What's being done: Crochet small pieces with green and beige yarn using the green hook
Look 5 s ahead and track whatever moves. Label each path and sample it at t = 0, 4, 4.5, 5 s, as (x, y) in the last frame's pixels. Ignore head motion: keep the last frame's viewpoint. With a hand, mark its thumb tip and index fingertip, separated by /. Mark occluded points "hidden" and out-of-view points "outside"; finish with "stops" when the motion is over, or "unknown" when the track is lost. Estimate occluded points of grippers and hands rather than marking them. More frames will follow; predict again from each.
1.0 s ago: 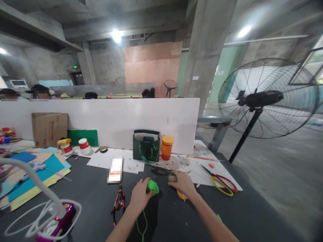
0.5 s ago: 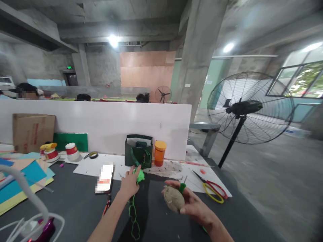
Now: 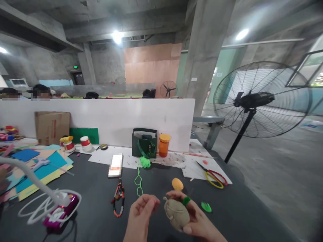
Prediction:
beige yarn ball: (177, 213) outside outside outside
green crochet hook: (186, 200) outside outside outside
left hand: (154, 197)/(160, 205) outside/(152, 241) outside outside
right hand: (188, 234)/(170, 198) outside unknown

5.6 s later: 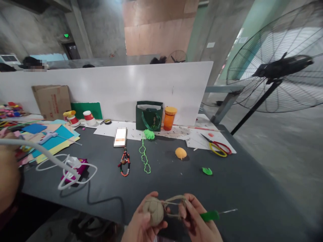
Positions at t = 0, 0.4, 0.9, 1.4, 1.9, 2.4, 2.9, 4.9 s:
beige yarn ball: (153, 211) (132, 188) (155, 152) stops
green crochet hook: (212, 215) (225, 215) (245, 228) outside (279, 238) outside outside hidden
left hand: (152, 211)/(155, 194) (130, 184)/(134, 178) (158, 148)/(157, 144) (193, 202)/(193, 191) (134, 167)/(135, 170) (168, 185)/(166, 165) (147, 171)/(150, 184) (139, 154)/(141, 160)
right hand: (186, 198)/(185, 205) (197, 195)/(195, 196) unknown

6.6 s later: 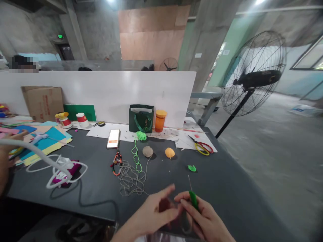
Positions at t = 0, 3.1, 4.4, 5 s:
green crochet hook: (193, 198) (175, 208) (175, 211) (183, 202)
left hand: (175, 213)/(177, 193) (134, 185)/(141, 172) (162, 221)/(166, 201) (160, 228)/(156, 192)
right hand: (181, 198)/(176, 201) (163, 216)/(161, 213) (165, 213)/(161, 225) (178, 212)/(172, 204)

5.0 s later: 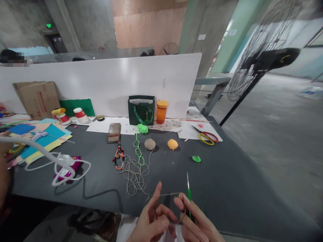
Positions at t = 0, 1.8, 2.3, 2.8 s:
green crochet hook: (189, 195) (213, 215) hidden hidden
left hand: (165, 221)/(160, 185) (171, 220)/(168, 189) (176, 234)/(163, 188) (165, 228)/(166, 200)
right hand: (184, 205)/(178, 197) (213, 199)/(200, 211) unknown

